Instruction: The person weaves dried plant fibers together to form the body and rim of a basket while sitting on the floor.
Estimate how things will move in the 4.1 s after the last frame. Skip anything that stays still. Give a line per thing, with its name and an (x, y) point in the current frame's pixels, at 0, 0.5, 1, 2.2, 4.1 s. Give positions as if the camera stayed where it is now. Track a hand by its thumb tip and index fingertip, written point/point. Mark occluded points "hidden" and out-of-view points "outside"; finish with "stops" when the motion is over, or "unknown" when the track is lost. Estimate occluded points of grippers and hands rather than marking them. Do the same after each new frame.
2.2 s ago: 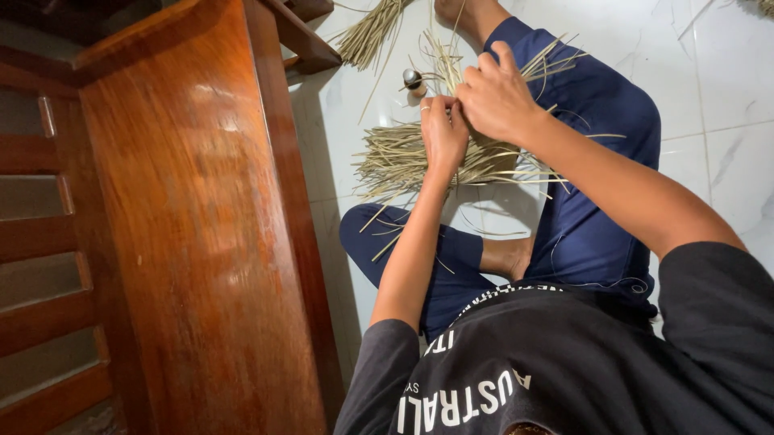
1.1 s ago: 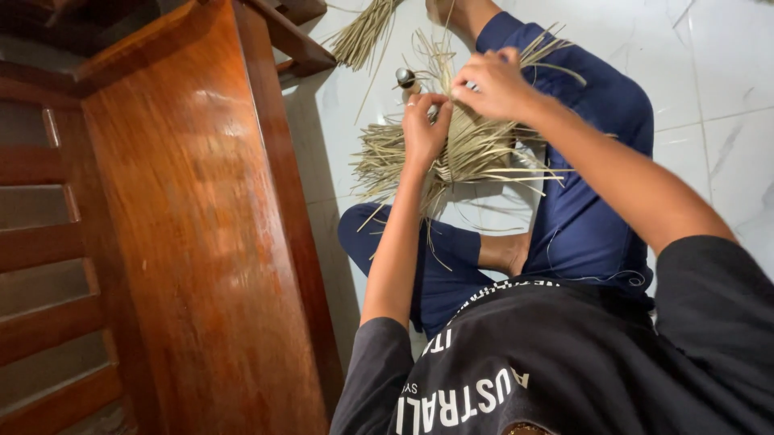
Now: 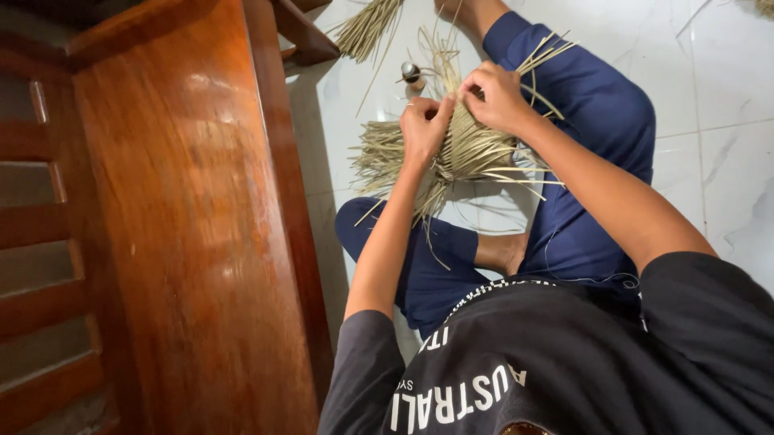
left hand: (447, 102)/(435, 122) (453, 102)/(450, 94) (450, 98)/(450, 100) (452, 104)/(451, 99) (452, 100)/(451, 92)

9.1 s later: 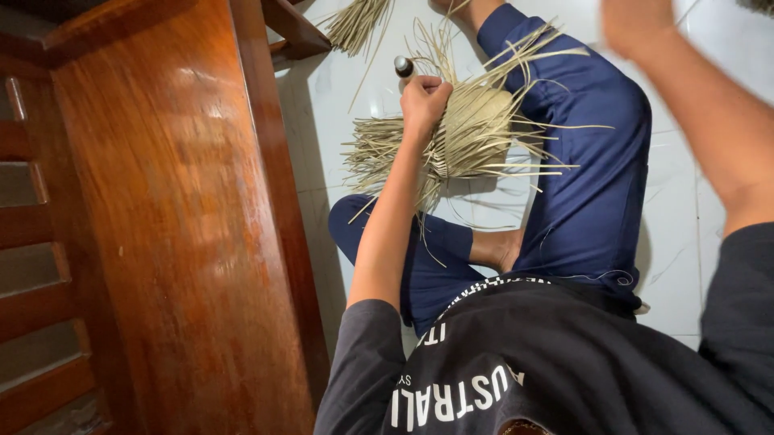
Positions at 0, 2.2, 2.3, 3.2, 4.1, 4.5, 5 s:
partly woven straw basket: (458, 130) (459, 133) (460, 134) (458, 131) (460, 121) (444, 125) (440, 124)
left hand: (446, 88)/(443, 85) (446, 87)/(448, 82) (446, 86)/(449, 84) (452, 79)/(450, 90) (446, 74)/(444, 71) stops
right hand: (571, 34)/(574, 37) (543, 30)/(552, 30) unknown

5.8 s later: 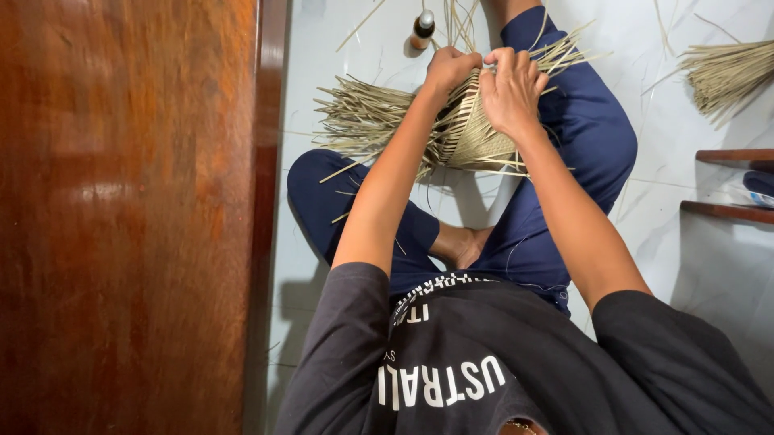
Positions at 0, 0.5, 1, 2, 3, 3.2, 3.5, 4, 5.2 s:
partly woven straw basket: (467, 120) (462, 123) (463, 122) (486, 125) (479, 136) (485, 134) (480, 135) (468, 134) (467, 137)
left hand: (479, 62)/(459, 65) (479, 56)/(464, 64) (468, 56)/(453, 67) (472, 123)/(478, 99) (449, 119)/(462, 119) (449, 130)/(458, 131) (431, 139)/(452, 131) (404, 145)/(420, 129) (473, 121)/(464, 121)
right hand: (488, 73)/(491, 65) (482, 67)/(477, 66) (483, 65)/(475, 61) (549, 121)/(544, 110) (511, 120)/(507, 118) (513, 120)/(509, 117) (500, 127)/(505, 120) (487, 121)/(495, 116) (473, 151)/(491, 122)

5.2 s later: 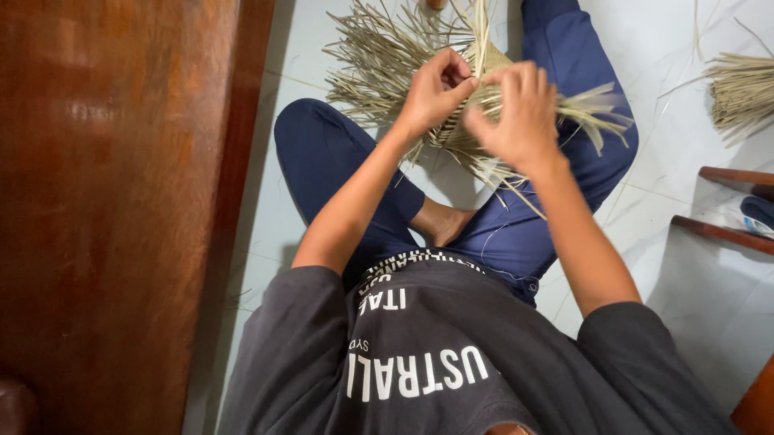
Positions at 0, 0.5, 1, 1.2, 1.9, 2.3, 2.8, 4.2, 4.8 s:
partly woven straw basket: (466, 97) (462, 100) (464, 99) (465, 101) (469, 99) (471, 98) (486, 100) stops
left hand: (474, 80)/(465, 78) (475, 80)/(463, 83) (474, 80)/(465, 82) (472, 84)/(468, 83) (479, 80)/(473, 77) (484, 85)/(480, 64) (471, 70)/(481, 67) (501, 92)/(498, 88) (493, 86)/(493, 85)
right hand: (470, 113)/(493, 83) (462, 122)/(490, 89) (494, 81)/(498, 84) (490, 72)/(508, 84) (496, 78)/(508, 81) (503, 85)/(510, 92) (507, 88)/(515, 92) (505, 86)/(506, 87) (501, 79)/(506, 76)

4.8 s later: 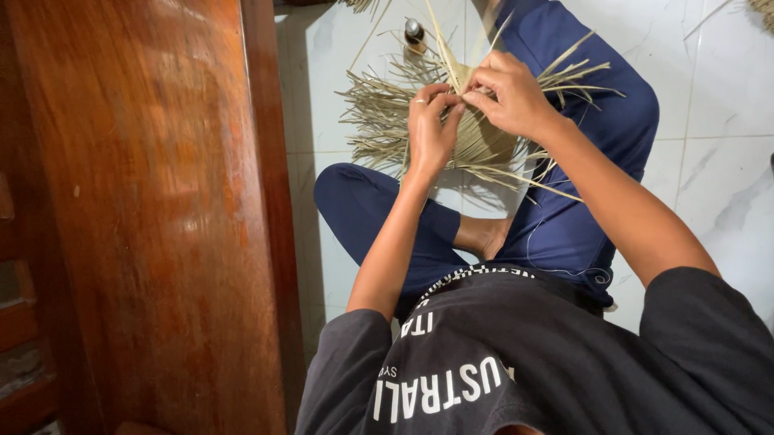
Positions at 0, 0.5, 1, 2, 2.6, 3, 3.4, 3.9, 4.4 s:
left hand: (461, 105)/(461, 104) (455, 101)/(451, 97) (457, 100)/(455, 93) (455, 94)/(456, 99) (451, 98)/(452, 95) (454, 94)/(448, 88) (455, 95)/(453, 85) (457, 91)/(454, 89) (451, 90)/(455, 93)
right hand: (466, 97)/(471, 93) (483, 80)/(492, 73) (579, 27)/(593, 22) (469, 86)/(471, 83) (469, 80)/(478, 88) (562, 30)/(567, 42) (588, 17)/(600, 32) (467, 84)/(467, 83) (463, 78)/(472, 80)

